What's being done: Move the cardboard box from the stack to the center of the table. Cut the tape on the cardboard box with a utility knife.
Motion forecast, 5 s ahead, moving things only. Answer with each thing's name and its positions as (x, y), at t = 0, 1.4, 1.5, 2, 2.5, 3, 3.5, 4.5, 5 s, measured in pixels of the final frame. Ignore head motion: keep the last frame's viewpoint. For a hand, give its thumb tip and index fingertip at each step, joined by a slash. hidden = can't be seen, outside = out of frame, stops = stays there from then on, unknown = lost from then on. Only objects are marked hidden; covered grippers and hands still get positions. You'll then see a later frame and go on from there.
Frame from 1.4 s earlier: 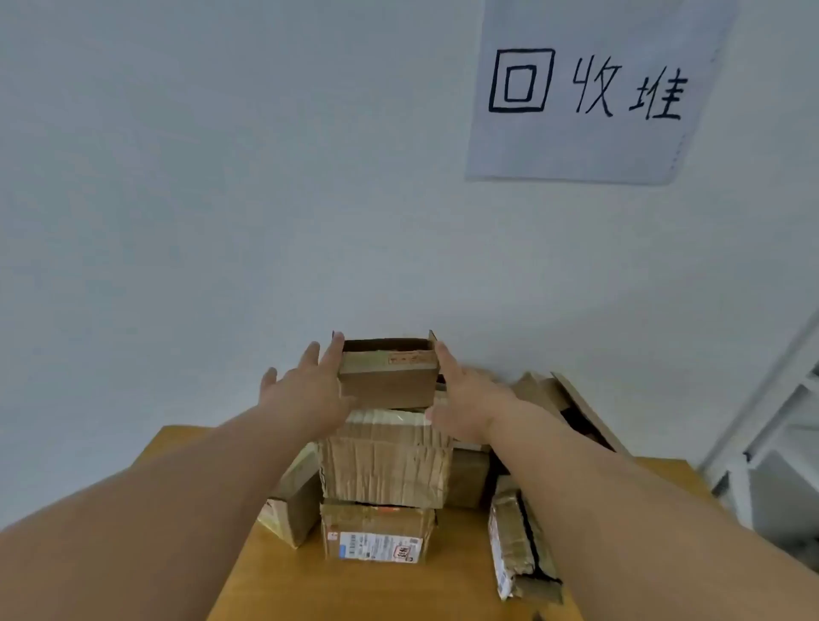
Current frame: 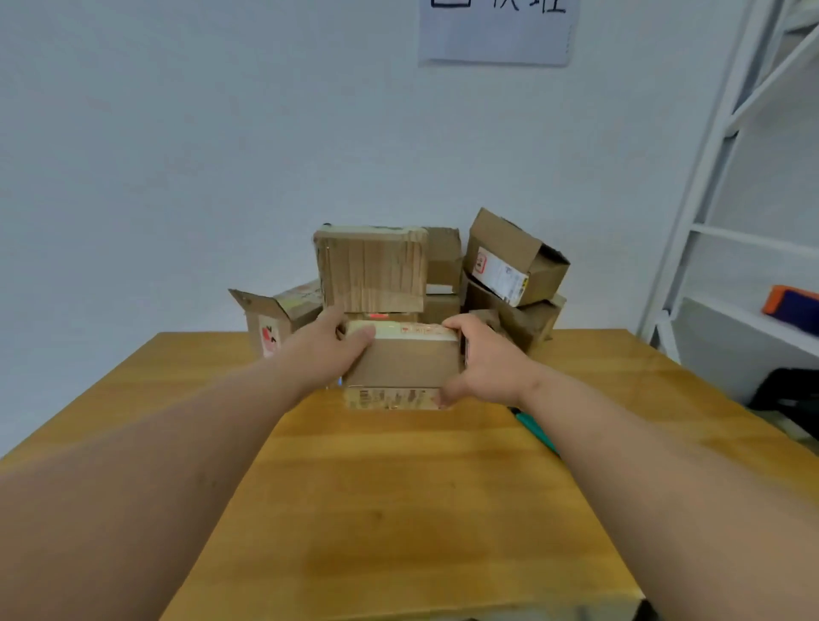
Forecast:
small cardboard box with shipping label: (399, 361) (409, 422) (409, 420) (419, 424) (414, 429) (417, 435) (414, 436) (413, 440) (408, 435)
green utility knife: (537, 431) (537, 431) (537, 431) (542, 433) (520, 439) (521, 452) (517, 457) (524, 480) (539, 473)
left hand: (372, 322)/(351, 328) (423, 436)/(408, 382) (424, 440)/(408, 382) (446, 450)/(428, 387) (441, 461)/(424, 389) (442, 463)/(420, 398) (440, 464)/(420, 399) (444, 465)/(429, 407) (431, 460)/(422, 393)
right hand: (430, 405)/(436, 327) (449, 383)/(450, 429) (466, 385)/(469, 419) (531, 435)/(538, 426) (506, 425)/(485, 415) (482, 432)/(471, 423) (471, 446)/(468, 424) (480, 476)/(473, 454) (496, 461)/(496, 457)

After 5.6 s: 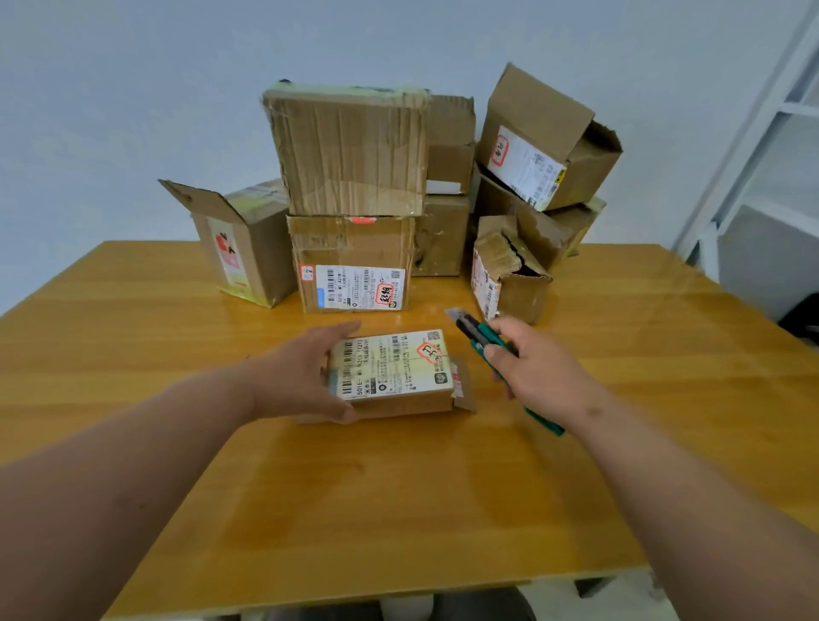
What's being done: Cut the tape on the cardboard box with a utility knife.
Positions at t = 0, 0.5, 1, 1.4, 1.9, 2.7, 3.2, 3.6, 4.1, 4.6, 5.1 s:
small cardboard box with shipping label: (390, 375) (385, 380) (381, 383) (385, 382) (395, 382) (395, 376) (387, 374) (408, 383) (403, 382) (394, 387) (393, 391)
green utility knife: (507, 371) (390, 348) (381, 340) (392, 339) (454, 342) (636, 372) (478, 399) (470, 384) (520, 391) (535, 430) (527, 428)
left hand: (357, 418)/(366, 324) (361, 418)/(342, 327) (361, 418)/(348, 333) (362, 418)/(349, 334) (365, 422)/(355, 337) (363, 419)/(350, 338) (407, 406)/(362, 323) (374, 394)/(383, 334) (423, 389)/(419, 328) (418, 403)/(411, 328) (417, 422)/(409, 341)
right hand: (484, 340)/(474, 336) (383, 341)/(373, 348) (366, 339)/(359, 350) (370, 335)/(373, 349) (429, 339)/(420, 352) (608, 365)/(581, 363) (457, 356)/(452, 356) (447, 342)/(446, 350) (501, 354)/(494, 352) (495, 389)/(477, 367) (472, 389)/(469, 365)

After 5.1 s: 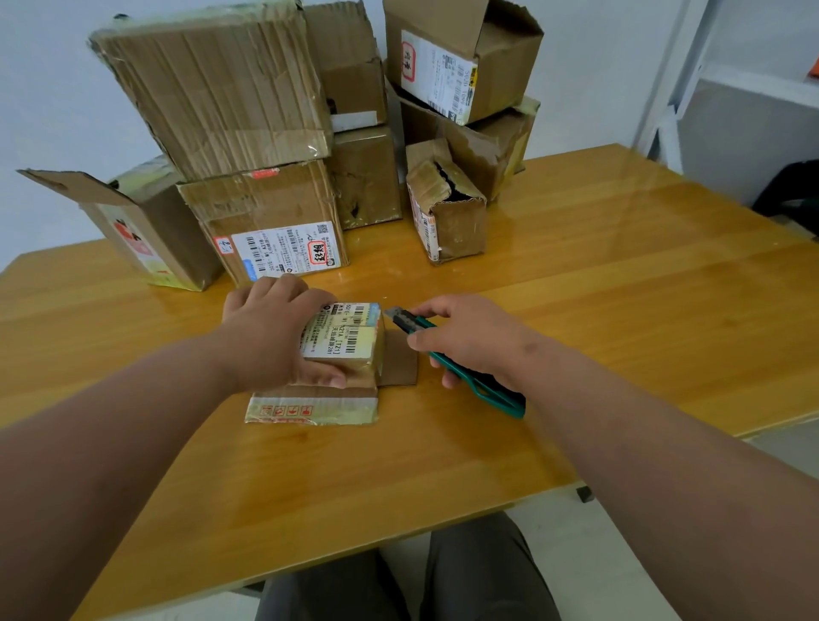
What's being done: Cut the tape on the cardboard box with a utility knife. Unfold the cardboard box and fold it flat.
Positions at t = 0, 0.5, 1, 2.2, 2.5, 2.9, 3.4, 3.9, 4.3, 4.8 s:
small cardboard box with shipping label: (326, 352) (324, 355) (322, 356) (318, 358) (314, 350) (312, 357) (313, 363) (311, 364) (306, 363) (317, 359)
green utility knife: (457, 364) (453, 364) (451, 369) (487, 338) stops
left hand: (351, 379)/(341, 297) (350, 380)/(338, 297) (351, 379)/(338, 297) (318, 367)/(324, 298) (296, 341)/(290, 308) (296, 330)/(295, 320) (299, 362)/(291, 328) (298, 363)/(271, 347) (289, 356)/(271, 318) (296, 352)/(264, 301)
right hand: (410, 334)/(407, 309) (407, 335)/(405, 310) (407, 341)/(400, 312) (399, 324)/(372, 278) (376, 382)/(353, 295) (352, 344)/(341, 314) (336, 362)/(345, 329) (340, 359)/(346, 331) (340, 317)/(357, 349) (336, 317)/(346, 309)

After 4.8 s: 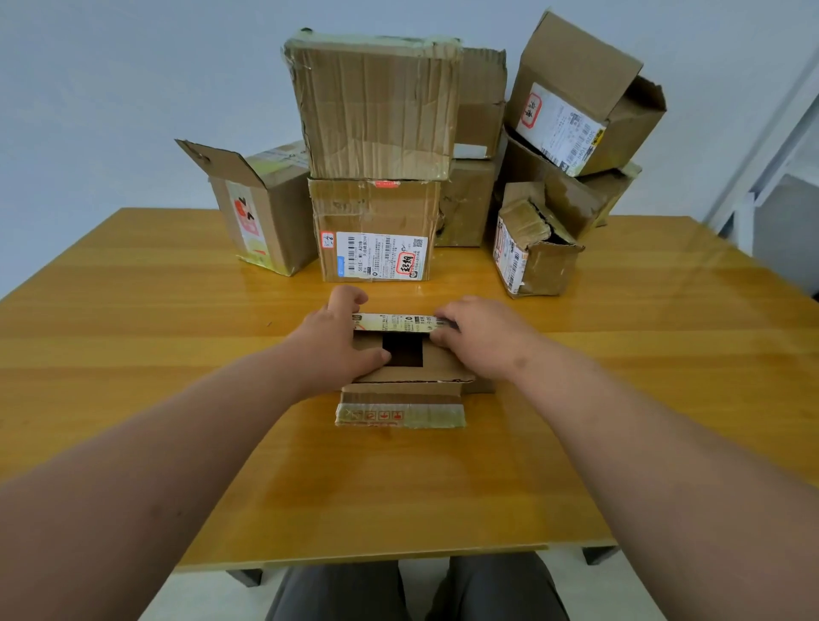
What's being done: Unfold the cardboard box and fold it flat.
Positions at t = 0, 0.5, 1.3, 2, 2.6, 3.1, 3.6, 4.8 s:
small cardboard box with shipping label: (403, 364) (407, 359) (402, 332) (382, 369) (398, 375) (399, 377) (395, 377) (315, 387)
left hand: (389, 353)/(365, 300) (405, 356)/(376, 287) (336, 281)/(344, 225) (356, 397)/(345, 367) (397, 383)/(377, 325) (409, 378)/(388, 329) (402, 382)/(376, 325) (319, 372)/(281, 339)
right hand: (429, 329)/(433, 323) (436, 295)/(461, 295) (454, 318)/(454, 317) (440, 381)/(405, 353) (421, 375)/(421, 333) (409, 372)/(411, 330) (408, 375)/(415, 330) (338, 444)/(335, 371)

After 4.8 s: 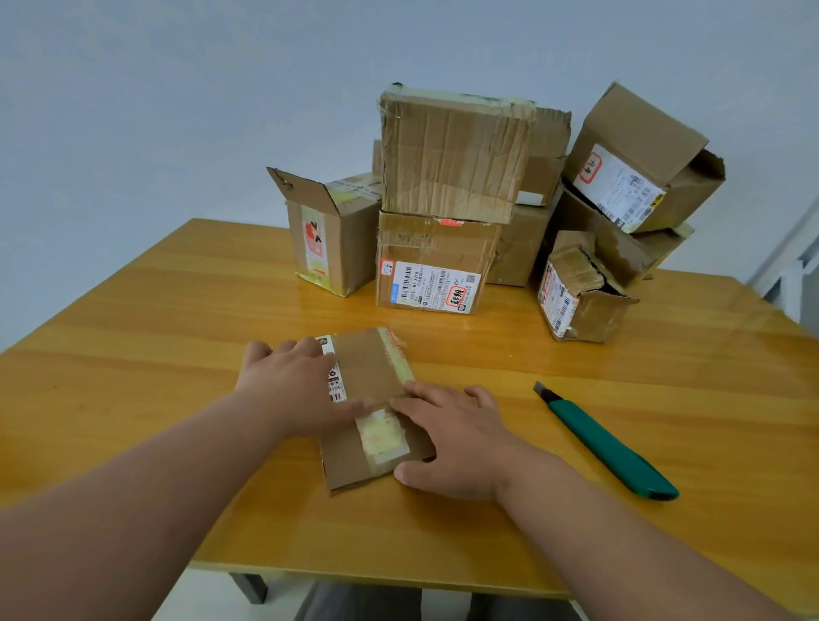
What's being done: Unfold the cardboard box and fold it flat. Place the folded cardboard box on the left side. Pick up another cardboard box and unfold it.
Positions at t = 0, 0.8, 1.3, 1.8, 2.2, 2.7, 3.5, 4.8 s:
small cardboard box with shipping label: (367, 407) (245, 335) (249, 290) (257, 268) (251, 260) (233, 261) stops
taped cardboard box with red sticker: (333, 230) (333, 230) (333, 230) (333, 230) (320, 225) (334, 305) (383, 350) (393, 345)
left hand: (378, 393)/(337, 356) (233, 359)/(237, 327) (247, 299)/(235, 277) (263, 265)/(253, 236) (261, 264)/(244, 224) (260, 273)/(265, 223) (384, 328)/(345, 275) (397, 323)/(380, 285)
right hand: (391, 465)/(388, 394) (229, 372)/(250, 339) (248, 308)/(254, 303) (298, 218)/(319, 165) (328, 203)/(316, 209) (441, 272)/(416, 261) (540, 252)/(547, 228) (470, 320)/(479, 277)

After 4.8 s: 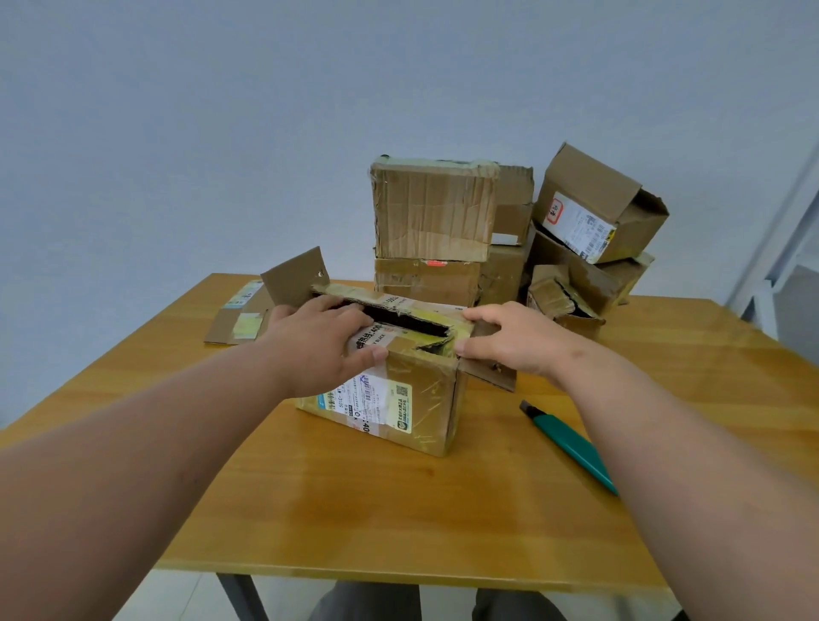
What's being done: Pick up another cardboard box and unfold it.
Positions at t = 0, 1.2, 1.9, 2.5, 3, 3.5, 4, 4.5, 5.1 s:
green utility knife: (573, 447) (573, 447) (573, 447) (573, 447) (573, 447) (570, 429) (553, 420) (550, 406) (546, 411)
taped cardboard box with red sticker: (388, 369) (394, 351) (395, 351) (384, 353) (416, 376) (416, 379) (410, 372) stops
left hand: (386, 344)/(374, 318) (336, 312)/(302, 282) (358, 338)/(319, 326) (320, 297)/(298, 314) (422, 370)/(403, 326) (448, 378)/(445, 334) (423, 367)/(436, 333) stops
right hand: (450, 341)/(458, 306) (487, 261)/(488, 292) (503, 296)/(487, 316) (473, 308)/(448, 326) (521, 369)/(510, 374) (553, 408)/(559, 422) (540, 402)/(544, 421) (535, 390)/(545, 410) (531, 399)/(537, 414)

